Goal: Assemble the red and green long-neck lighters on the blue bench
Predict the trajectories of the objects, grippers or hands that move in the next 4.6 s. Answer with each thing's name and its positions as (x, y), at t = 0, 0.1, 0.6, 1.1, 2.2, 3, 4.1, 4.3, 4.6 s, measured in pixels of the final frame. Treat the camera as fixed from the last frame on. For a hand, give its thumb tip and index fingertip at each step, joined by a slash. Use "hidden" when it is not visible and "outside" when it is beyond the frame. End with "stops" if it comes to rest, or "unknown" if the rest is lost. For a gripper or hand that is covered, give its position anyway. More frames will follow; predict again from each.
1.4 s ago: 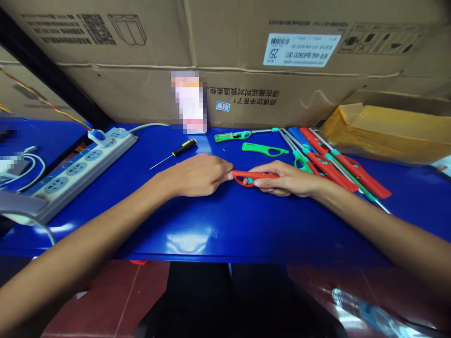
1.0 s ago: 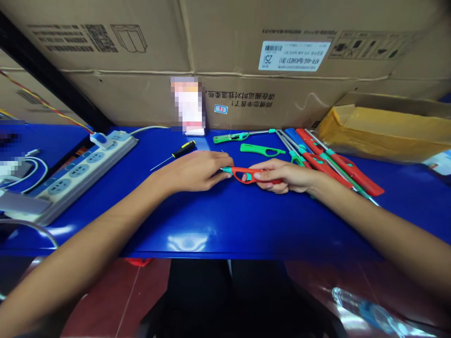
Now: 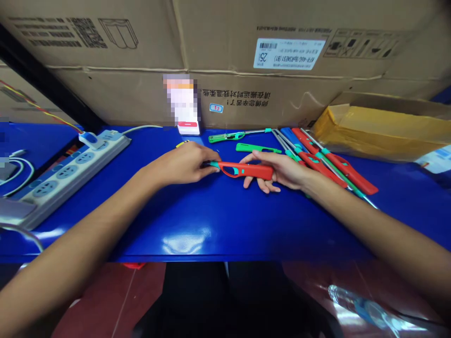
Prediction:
red long-neck lighter: (236, 169) (232, 165) (226, 165) (228, 166) (214, 178) (207, 183) (201, 184) stops
left hand: (216, 169)/(220, 169) (213, 167)/(216, 168) (221, 173)/(225, 167) (218, 173)/(220, 162) (213, 159)/(215, 163) (209, 150)/(217, 149) (209, 158)/(215, 160) (211, 160)/(214, 164) (209, 155)/(214, 161)
right hand: (250, 153)/(240, 168) (251, 157)/(243, 167) (256, 169)/(239, 161) (247, 174)/(239, 163) (237, 185)/(231, 168) (233, 190)/(227, 179) (228, 190)/(224, 180) stops

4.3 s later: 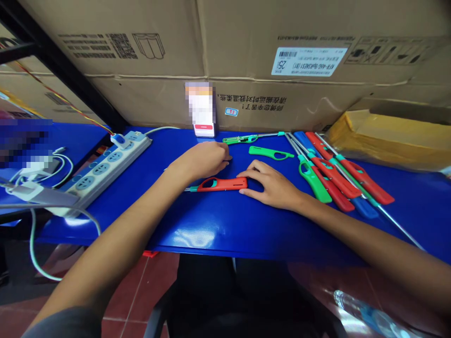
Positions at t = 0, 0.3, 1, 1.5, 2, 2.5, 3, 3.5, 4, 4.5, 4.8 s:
red long-neck lighter: (215, 185) (215, 185) (216, 186) (215, 185) (215, 186) (218, 186) (215, 187) (216, 188) (227, 188) stops
left hand: (225, 161)/(227, 164) (223, 157)/(227, 162) (221, 156)/(223, 157) (224, 152)/(230, 156) (222, 153)/(222, 158) (215, 164)/(220, 165) (231, 154)/(239, 156) (242, 176)/(247, 182) (242, 177)/(242, 189) stops

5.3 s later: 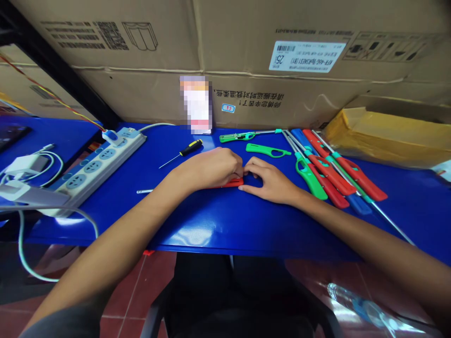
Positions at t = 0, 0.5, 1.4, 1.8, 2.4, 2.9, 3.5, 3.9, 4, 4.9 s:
red long-neck lighter: (225, 185) (213, 186) (212, 182) stops
black and yellow screwdriver: (187, 150) (187, 150) (197, 144) (239, 140) (240, 141) (240, 142) (240, 143) (243, 147) (245, 148) (245, 155)
left hand: (236, 173)/(239, 185) (238, 175)/(242, 180) (205, 142)/(200, 140) (252, 144)/(240, 135) (252, 148)/(240, 139) (252, 149)/(240, 140) (250, 151)/(239, 141) (252, 156)/(259, 126) (256, 156)/(261, 128) (261, 148)/(266, 132)

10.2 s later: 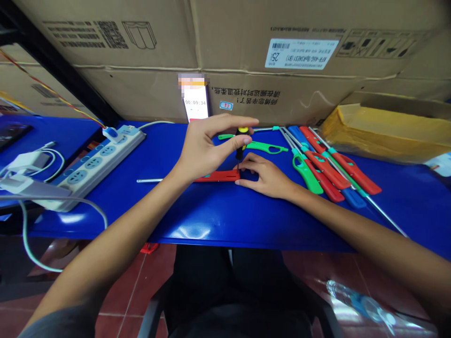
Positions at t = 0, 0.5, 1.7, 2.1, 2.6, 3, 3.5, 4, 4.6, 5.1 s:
red long-neck lighter: (211, 177) (211, 177) (211, 175) (210, 175) (211, 174) (211, 174) (210, 174) (214, 172) (224, 166) (228, 173)
black and yellow screwdriver: (241, 146) (238, 146) (238, 146) (238, 143) (235, 146) (235, 147) (204, 118) (217, 147) stops
left hand: (257, 141)/(257, 128) (252, 137)/(258, 125) (253, 146)/(254, 128) (249, 139)/(254, 123) (251, 141)/(251, 128) (251, 140)/(255, 130) (204, 100)/(196, 106) (213, 144)/(213, 140) (196, 169)/(199, 169) (212, 176)/(213, 173)
right hand: (236, 182)/(232, 173) (236, 182)/(231, 172) (236, 182)/(231, 174) (236, 182)/(231, 173) (235, 182)/(232, 173) (235, 182)/(232, 175) (236, 181)/(233, 172) (239, 179)/(237, 166) (246, 172)/(243, 162) (240, 176)/(235, 171)

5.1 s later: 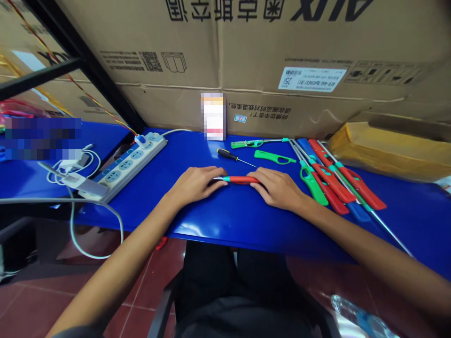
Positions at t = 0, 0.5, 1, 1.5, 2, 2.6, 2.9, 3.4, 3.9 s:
red long-neck lighter: (240, 179) (249, 177) (253, 178) (254, 178) (259, 175) (255, 174) stops
left hand: (226, 182)/(226, 178) (231, 179)/(228, 175) (232, 178)/(226, 174) (237, 179)/(229, 178) (222, 171)/(224, 162) (230, 159)/(229, 159) (227, 157)/(229, 158) (213, 147)/(207, 144) (242, 162)/(241, 163)
right hand: (251, 183)/(246, 178) (253, 180)/(249, 180) (255, 179)/(253, 180) (255, 180)/(252, 180) (258, 177)/(262, 176) (260, 186)/(252, 172) (256, 189)/(249, 182) (254, 189)/(249, 182) (252, 186)/(253, 184)

